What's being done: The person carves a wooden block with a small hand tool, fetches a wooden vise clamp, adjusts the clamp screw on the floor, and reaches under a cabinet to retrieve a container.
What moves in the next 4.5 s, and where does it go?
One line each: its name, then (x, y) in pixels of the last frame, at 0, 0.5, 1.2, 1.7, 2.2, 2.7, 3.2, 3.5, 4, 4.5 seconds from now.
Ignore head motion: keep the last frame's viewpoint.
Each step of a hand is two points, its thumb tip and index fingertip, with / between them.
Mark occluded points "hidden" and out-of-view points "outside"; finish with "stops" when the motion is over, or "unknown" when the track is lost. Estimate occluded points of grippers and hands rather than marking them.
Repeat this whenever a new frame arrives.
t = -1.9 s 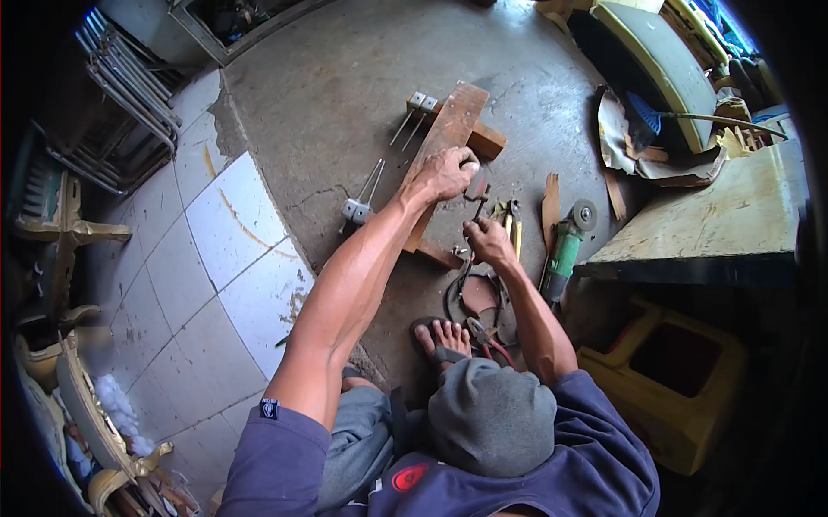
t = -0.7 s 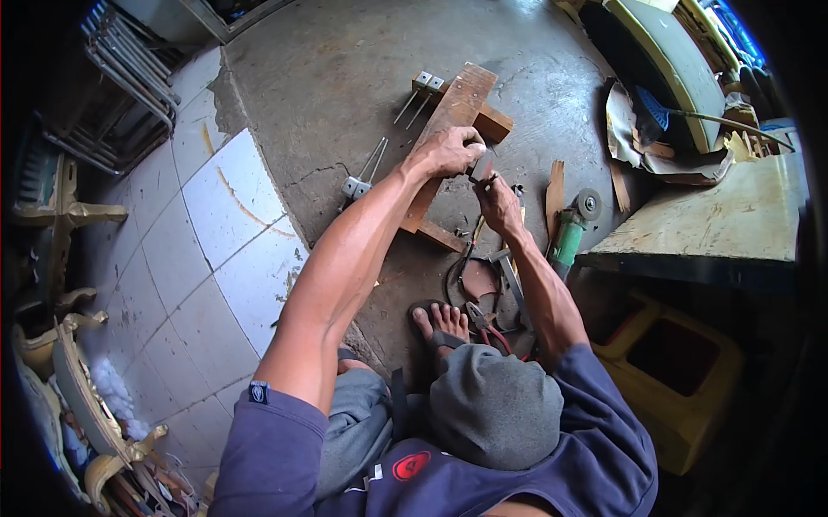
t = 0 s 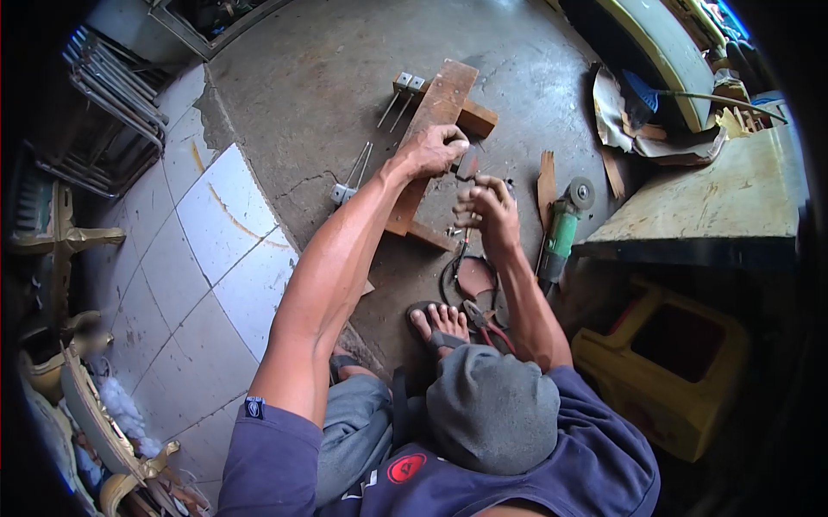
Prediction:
small metal bench vise with screw handle: (466, 164) (464, 159) (448, 157) (451, 157) stops
left hand: (467, 146)/(463, 146) (452, 135)/(461, 138) (412, 167)/(412, 152) stops
right hand: (477, 189)/(474, 182) (477, 166)/(471, 152) (476, 184)/(472, 189) (488, 175)/(487, 169) (497, 164)/(486, 169) (492, 177)/(470, 198) (473, 209)/(465, 200) (457, 206)/(455, 198) (479, 193)/(468, 197) (489, 181)/(489, 173)

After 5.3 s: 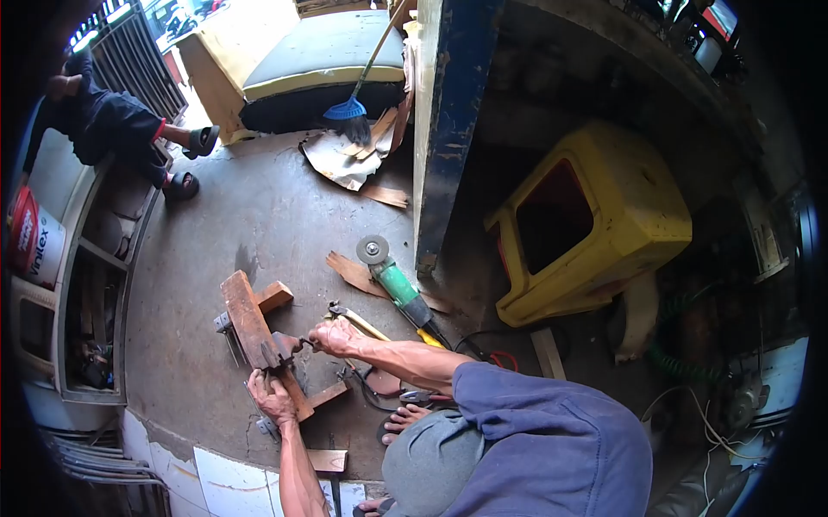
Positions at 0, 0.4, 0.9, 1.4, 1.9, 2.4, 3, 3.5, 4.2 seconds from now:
right hand: (315, 348)/(316, 341) (300, 335)/(303, 342) (315, 358)/(316, 353) (300, 308)/(298, 307) (297, 336)/(290, 332) (311, 364)/(323, 366) (312, 336)/(315, 350) (301, 342)/(294, 337) (314, 340)/(309, 338)

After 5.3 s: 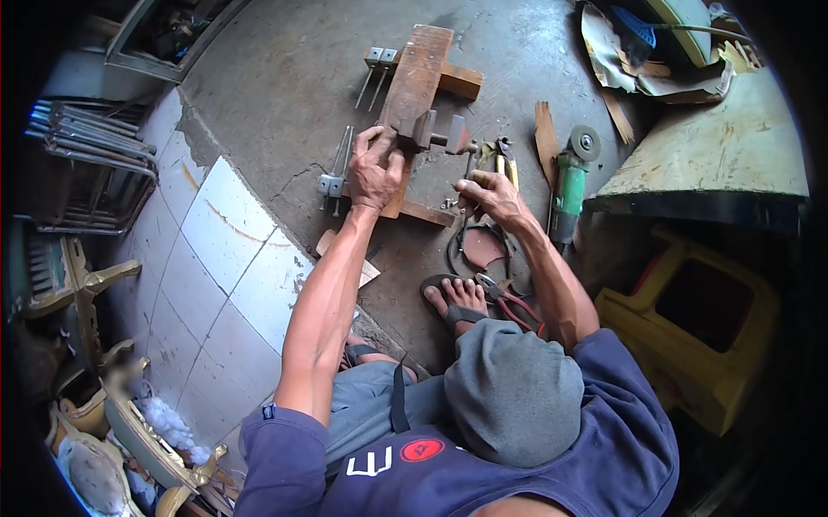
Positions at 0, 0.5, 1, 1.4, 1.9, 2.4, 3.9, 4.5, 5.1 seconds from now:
right hand: (458, 183)/(461, 193) (476, 162)/(475, 173) (470, 118)/(468, 109) (484, 179)/(476, 167) (454, 166)/(462, 162) (470, 134)/(459, 149) (468, 123)/(463, 132) (494, 143)/(477, 147) (465, 187)/(480, 177)

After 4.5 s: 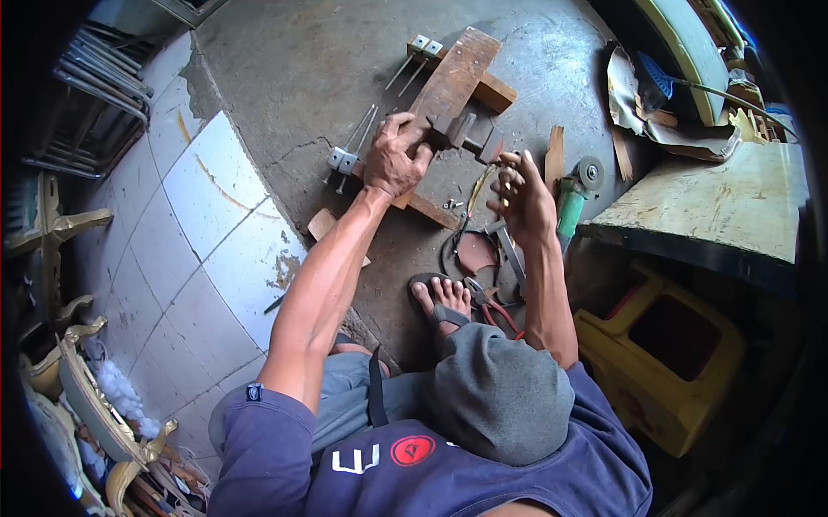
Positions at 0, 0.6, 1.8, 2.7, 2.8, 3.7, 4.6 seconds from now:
left hand: (425, 149)/(428, 131) (424, 147)/(428, 128) (528, 269)/(540, 245) (490, 216)/(476, 201) (489, 226)/(476, 211) (496, 224)/(478, 205) (450, 300)/(434, 261)
right hand: (524, 157)/(505, 157) (483, 192)/(498, 185) (713, 459)/(717, 453) unknown

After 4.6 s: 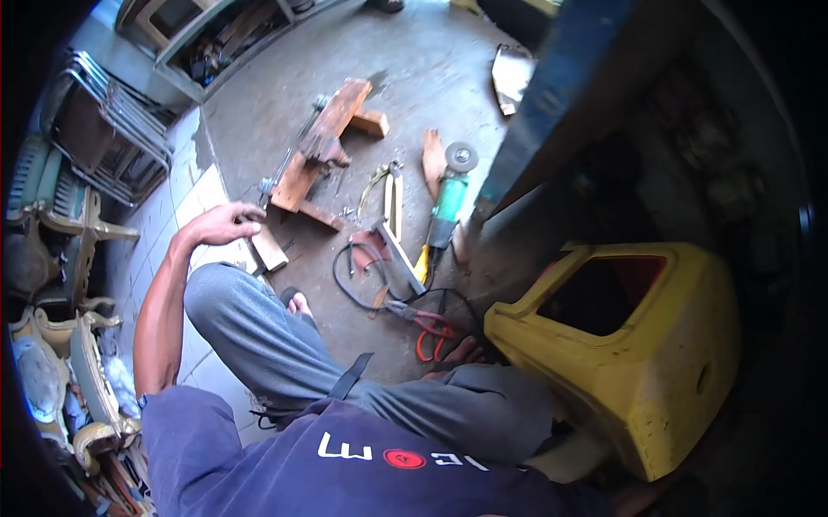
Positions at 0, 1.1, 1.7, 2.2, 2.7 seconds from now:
small round tin of dark grease: hidden (300, 217) (321, 271) (322, 252) (316, 253)
round metal tin lid: hidden (305, 213) (330, 250) (474, 234) (464, 227)
left hand: (257, 230)/(263, 216) (308, 249)/(297, 191) (313, 297)/(325, 250) (329, 273)/(312, 230) (297, 281)/(286, 256)

